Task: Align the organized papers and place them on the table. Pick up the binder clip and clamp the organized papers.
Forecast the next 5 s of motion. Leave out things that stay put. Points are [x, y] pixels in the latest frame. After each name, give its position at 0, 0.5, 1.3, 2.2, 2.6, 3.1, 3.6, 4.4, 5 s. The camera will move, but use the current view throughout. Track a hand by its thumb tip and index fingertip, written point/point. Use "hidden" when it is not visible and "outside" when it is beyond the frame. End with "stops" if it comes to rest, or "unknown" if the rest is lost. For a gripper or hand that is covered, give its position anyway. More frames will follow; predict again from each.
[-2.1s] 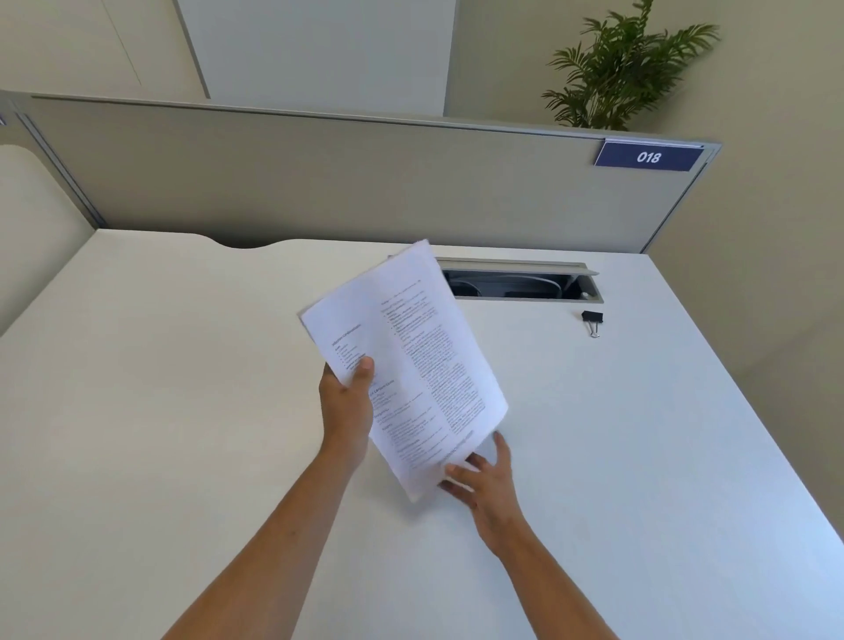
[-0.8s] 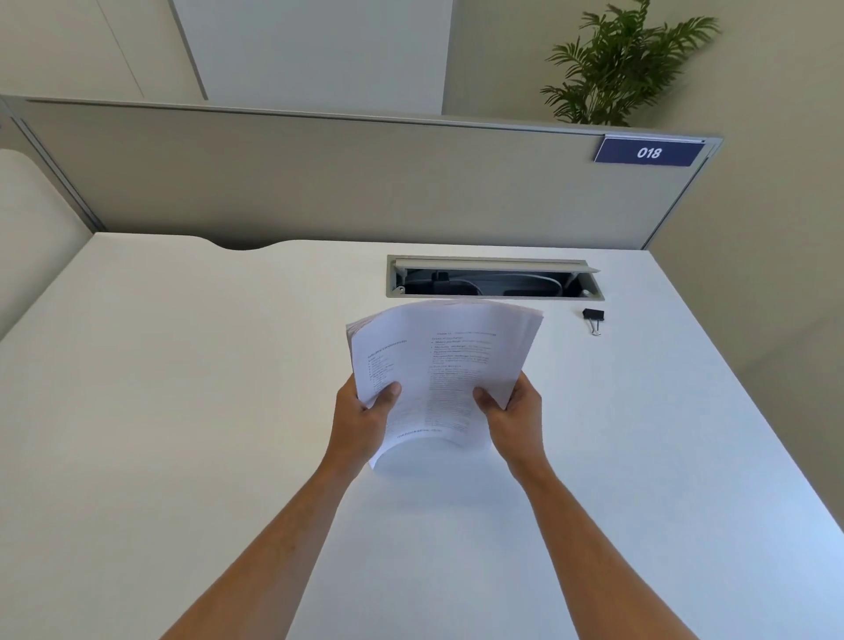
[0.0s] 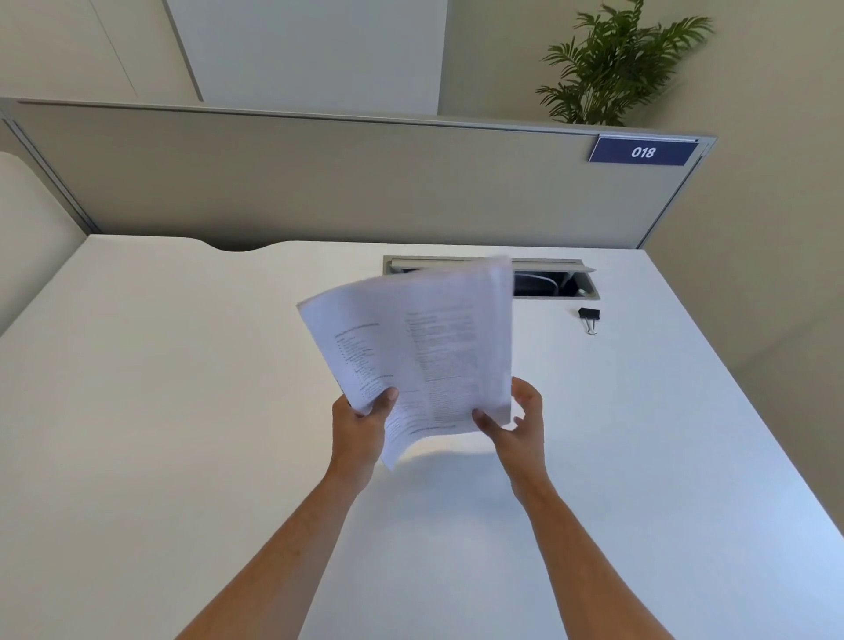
stack of printed papers: [419, 356] [412, 355] [436, 390] [437, 403] [434, 416] [431, 423] stops
black binder clip: [589, 314] [589, 314] [589, 314] [589, 314] [589, 314] [589, 314] [589, 314] [591, 310] [548, 311]
left hand: [395, 390]/[394, 378] [406, 400]/[388, 365] [368, 405]/[359, 383] [373, 410]/[360, 388] [373, 418]/[353, 401] [374, 431]/[330, 395] [467, 362]/[455, 349] [581, 313]/[579, 305] [549, 320]/[551, 313]
right hand: [474, 412]/[503, 384] [490, 404]/[496, 391] [512, 407]/[514, 390] [520, 426]/[515, 406] [514, 431]/[507, 412] [506, 432]/[518, 408] [555, 387]/[566, 383] [598, 322]/[594, 320] [550, 316]/[555, 309]

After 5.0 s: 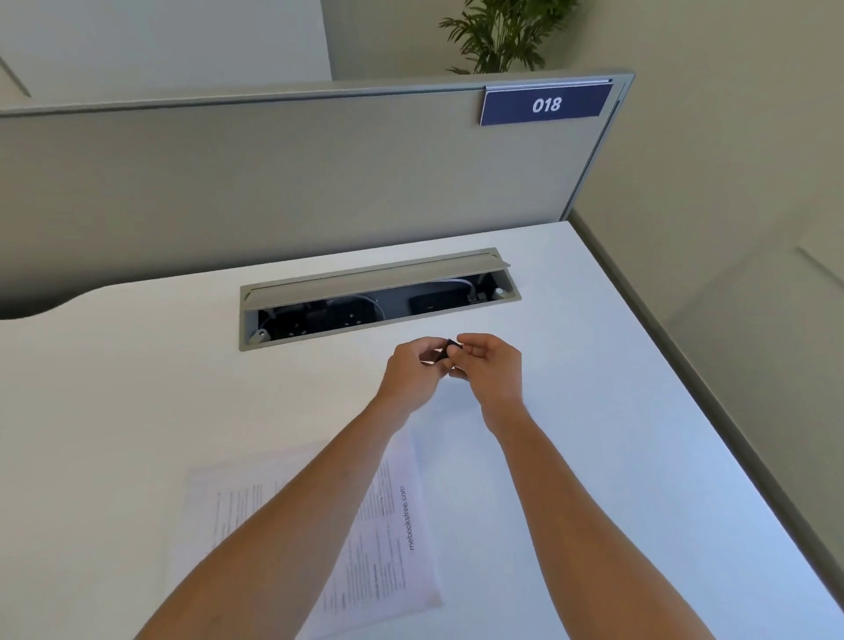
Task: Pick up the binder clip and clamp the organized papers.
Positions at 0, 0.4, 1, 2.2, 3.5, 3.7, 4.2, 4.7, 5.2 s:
black binder clip: [447, 350] [318, 438] [251, 595] [225, 628] [209, 591] [217, 592] [220, 583] [232, 595] [284, 541]
left hand: [451, 359]/[454, 347] [317, 444]/[321, 424] [257, 549]/[257, 536] [203, 579]/[217, 594] [219, 581]/[233, 578] [212, 585]/[238, 572] [222, 577]/[234, 579] [232, 586]/[248, 593] [222, 572]/[225, 563]
right hand: [453, 353]/[458, 342] [335, 462]/[341, 432] [264, 545]/[266, 536] [239, 573]/[237, 568] [236, 569]/[230, 561] [248, 567]/[240, 569] [254, 559]/[257, 541] [255, 593]/[258, 575] [308, 544]/[307, 531]

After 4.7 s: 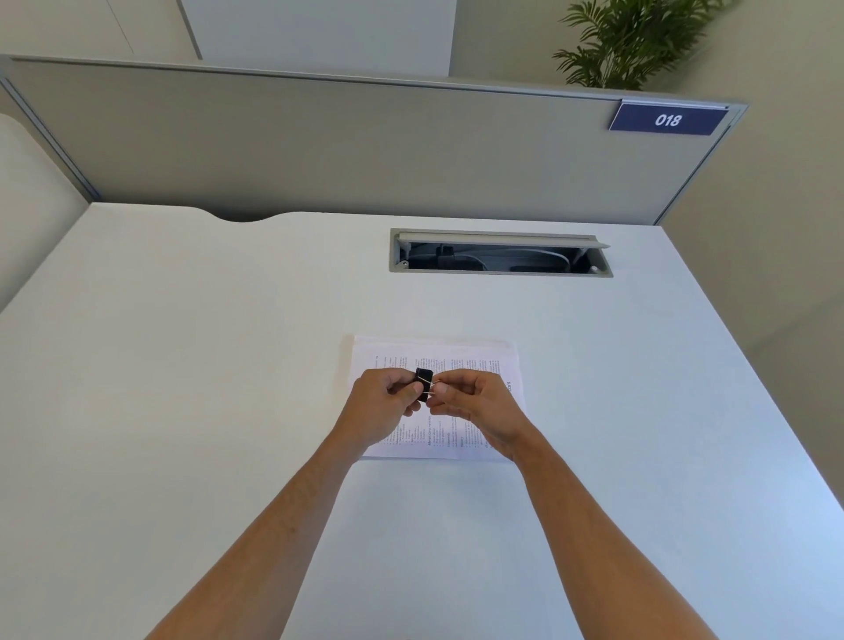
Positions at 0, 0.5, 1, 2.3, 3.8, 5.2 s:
stack of printed papers: [435, 400] [435, 400] [435, 398] [436, 397] [442, 352] [437, 348]
black binder clip: [423, 384] [448, 370] [486, 387] [484, 393] [539, 344] [567, 301]
left hand: [414, 388]/[424, 393] [404, 381]/[402, 381] [380, 420]/[346, 412] [365, 397]/[368, 396] [397, 301]/[403, 288] [385, 325]/[392, 322]
right hand: [435, 389]/[431, 385] [460, 380]/[458, 373] [496, 397]/[497, 391] [489, 405]/[500, 394] [494, 357]/[490, 335] [615, 262]/[558, 253]

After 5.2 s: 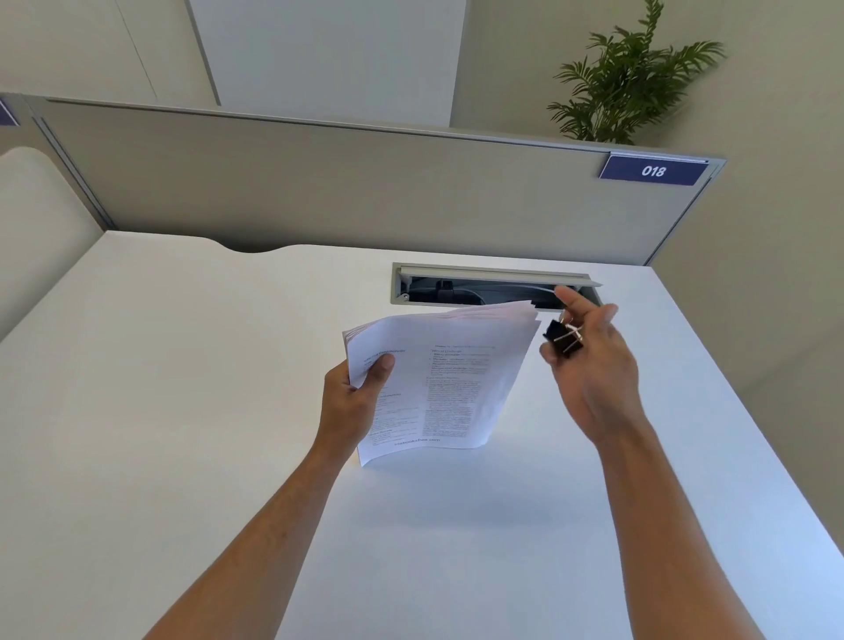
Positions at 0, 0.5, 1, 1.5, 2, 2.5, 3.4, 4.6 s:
stack of printed papers: [438, 380] [431, 389] [426, 389] [428, 389] [430, 394] [429, 394] [440, 392] [396, 415]
black binder clip: [562, 338] [431, 285] [362, 305] [378, 319] [366, 333] [356, 333] [361, 298] [331, 326]
left hand: [388, 356]/[395, 354] [390, 356]/[395, 356] [389, 356]/[395, 356] [388, 358]/[396, 354] [390, 360]/[398, 356] [387, 359]/[398, 359] [387, 341]/[401, 338] [360, 400]/[343, 368]
right hand: [605, 304]/[553, 293] [414, 294]/[413, 241] [367, 310]/[362, 274] [378, 312]/[372, 286] [362, 323]/[361, 300] [355, 334]/[349, 297] [491, 401]/[481, 367] [435, 386]/[433, 378]

